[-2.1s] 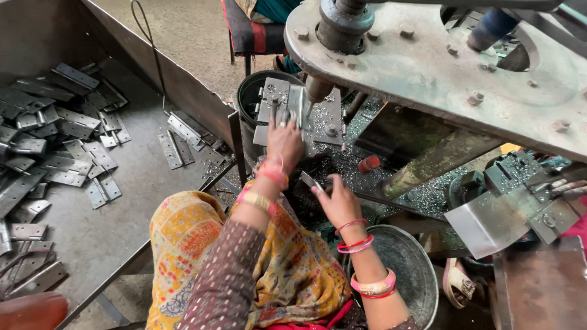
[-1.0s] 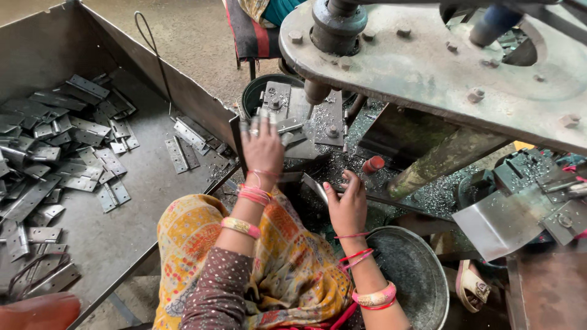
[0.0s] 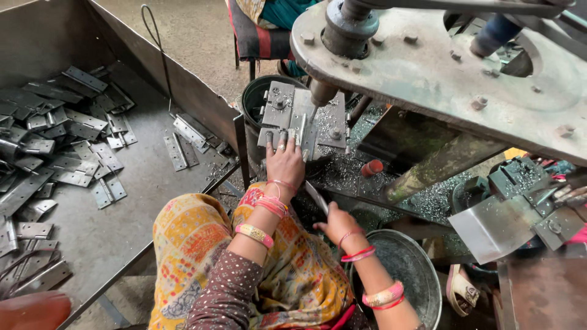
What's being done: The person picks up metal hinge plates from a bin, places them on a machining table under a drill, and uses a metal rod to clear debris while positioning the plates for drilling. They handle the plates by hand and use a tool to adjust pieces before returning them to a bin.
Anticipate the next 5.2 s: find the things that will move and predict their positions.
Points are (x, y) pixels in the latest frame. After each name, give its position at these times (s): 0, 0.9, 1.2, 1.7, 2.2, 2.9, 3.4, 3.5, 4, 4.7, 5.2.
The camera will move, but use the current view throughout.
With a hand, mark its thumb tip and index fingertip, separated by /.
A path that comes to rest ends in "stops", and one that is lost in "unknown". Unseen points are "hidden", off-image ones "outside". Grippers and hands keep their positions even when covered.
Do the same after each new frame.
steel hinge plate: (303, 131) (301, 120) (302, 124) (302, 118) (304, 121) (307, 105) (308, 112) stops
bent wire hook rod: (160, 51) (160, 51) (160, 51) (160, 51) (160, 51) (160, 51) (160, 51) (160, 51) (160, 51) (203, 47) (139, 51)
flat metal feed lever: (317, 198) (316, 198) (319, 190) (318, 195) (319, 197) (321, 187) (326, 195) (330, 186) (349, 188) (378, 190) (378, 190)
left hand: (298, 153)/(296, 146) (300, 141)/(296, 137) (301, 147)/(295, 144) (301, 142)/(296, 140) (300, 146)/(295, 136) (301, 133)/(300, 131) (298, 150)/(292, 142) (293, 163)/(289, 150) (288, 173)/(290, 161) (258, 160)/(255, 147) (214, 138)/(222, 127)
right hand: (315, 223)/(333, 209) (316, 218)/(332, 211) (317, 211)/(333, 203) (318, 221)/(334, 213) (317, 219)/(333, 211) (320, 210)/(337, 206) (325, 213)/(343, 210) (327, 201)/(342, 186) (208, 131)/(202, 103) (219, 30)/(220, 16) (207, 27)/(199, 21)

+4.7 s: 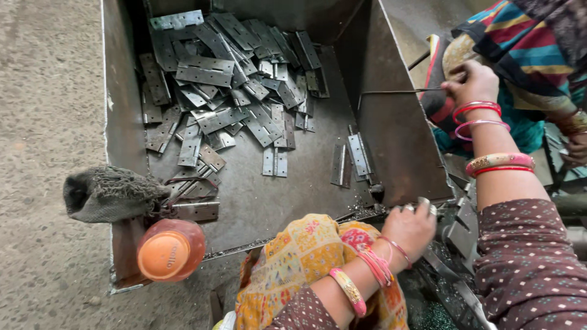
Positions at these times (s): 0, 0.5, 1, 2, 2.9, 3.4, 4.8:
bent wire hook rod: (422, 90) (511, 120) (342, 150) (322, 114) (239, 77) (268, 141) (248, 154)
left hand: (424, 226)/(427, 212) (416, 186)/(417, 177) (360, 160)/(362, 156) (318, 150)/(313, 130) (250, 97)/(245, 87) (253, 175)/(255, 162) (247, 196)/(247, 183)
right hand: (446, 86)/(457, 78) (579, 142)/outside (392, 205)/(396, 197) (401, 147)/(412, 147) stops

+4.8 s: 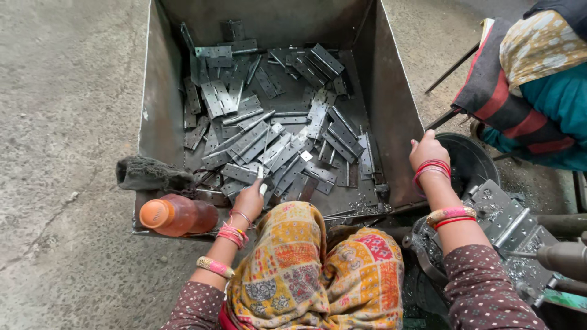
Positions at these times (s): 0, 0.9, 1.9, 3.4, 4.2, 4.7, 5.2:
steel hinge plate: hidden hidden hidden (251, 179) (435, 224) (465, 246) (466, 237)
bent wire hook rod: (265, 154) (229, 137) (360, 158) (430, 162) stops
flat metal feed lever: outside outside outside (454, 296) (440, 297) (431, 288) (425, 286)
left hand: (262, 190)/(263, 179) (236, 165)/(234, 160) (343, 192)/(341, 177) (253, 191)/(259, 180) (429, 221)/(434, 205) (454, 262)/(453, 246) (443, 255)/(446, 241)
right hand: (414, 140)/(430, 141) (415, 140)/(432, 141) outside/(365, 313) (465, 312)/(466, 308) (431, 316)/(453, 304) (421, 303)/(436, 311) (412, 304)/(427, 311)

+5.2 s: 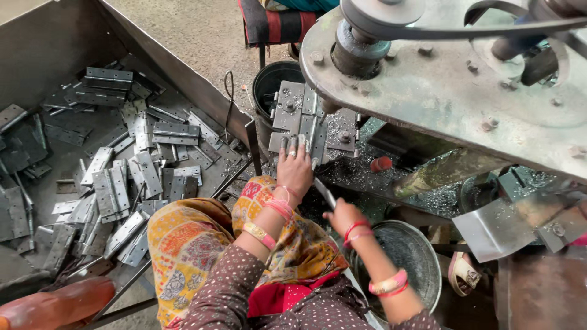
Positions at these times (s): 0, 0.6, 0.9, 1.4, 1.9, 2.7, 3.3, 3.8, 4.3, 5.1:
steel hinge plate: (312, 138) (311, 127) (314, 120) (313, 108) (316, 136) (293, 128) (314, 137) (313, 136) (313, 126) (315, 113)
flat metal feed lever: (326, 193) (325, 194) (327, 208) (327, 202) (328, 189) (329, 192) (330, 192) (326, 202) (325, 204) (327, 188)
left hand: (308, 163)/(305, 151) (309, 152)/(305, 138) (311, 145)/(308, 137) (309, 134)/(308, 126) (310, 170)/(309, 159) (303, 145)/(296, 126) (315, 159)/(309, 153) (307, 161)/(305, 152) (308, 153)/(305, 143) (313, 147)/(311, 141)
right hand: (325, 213)/(339, 209) (325, 215)/(340, 209) (324, 224)/(337, 222) (326, 218)/(340, 216) (337, 184)/(354, 172) (342, 185)/(354, 175) (338, 186)/(350, 176) (322, 224)/(337, 211) (323, 224)/(336, 220) (324, 211)/(341, 202)

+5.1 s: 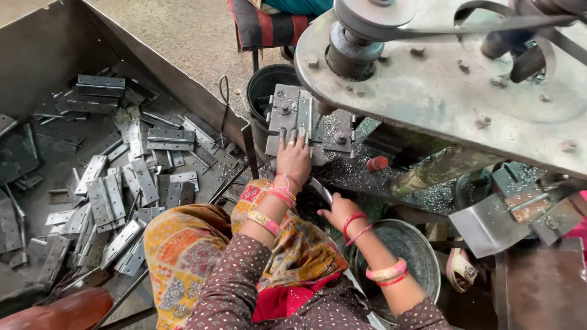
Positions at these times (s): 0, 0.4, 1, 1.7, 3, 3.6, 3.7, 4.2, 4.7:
steel hinge plate: hidden hidden hidden (114, 243) (295, 151) (311, 141) (311, 142) (310, 126) (314, 118)
flat metal feed lever: (322, 192) (321, 205) (332, 207) (335, 195) (325, 200) (324, 208) (324, 211) (324, 205) (327, 194)
left hand: (308, 151)/(305, 145) (306, 154)/(305, 146) (301, 150)/(302, 150) (128, 243)/(126, 231) (310, 178)/(289, 158) (308, 167)/(304, 160) (307, 166)/(305, 160) (312, 151)/(306, 141) (312, 148)/(309, 144)
right hand: (320, 214)/(336, 205) (319, 224)/(334, 217) (327, 224)/(340, 218) (345, 204)/(350, 195) (324, 215)/(334, 203) (325, 226)/(337, 218) (325, 228)/(337, 221) (323, 224)/(338, 218) (325, 213)/(341, 206)

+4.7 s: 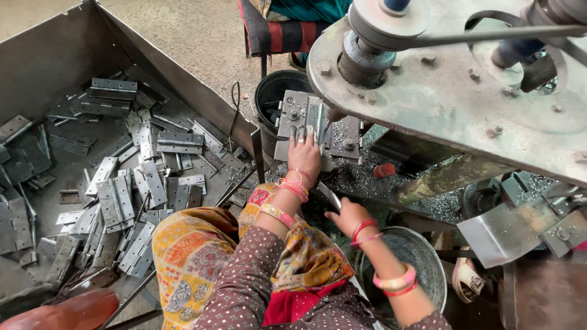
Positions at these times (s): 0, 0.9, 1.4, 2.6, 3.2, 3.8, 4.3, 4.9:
steel hinge plate: (318, 121) (316, 117) (320, 172) (314, 138) (317, 135) (319, 124) (317, 120) (320, 117)
flat metal feed lever: (330, 197) (329, 208) (339, 205) (328, 196) (329, 197) (330, 196) (330, 198) (335, 200)
left hand: (315, 151)/(313, 147) (310, 141)/(307, 135) (312, 186)/(315, 174) (316, 161)/(309, 151) (314, 161)/(307, 151) (314, 154)/(311, 144) stops
right hand: (328, 216)/(344, 210) (327, 224)/(341, 218) (343, 192)/(359, 179) (336, 197)/(354, 181) (328, 222)/(343, 212) (328, 219)/(344, 210) (329, 219)/(345, 212) (333, 220)/(349, 214)

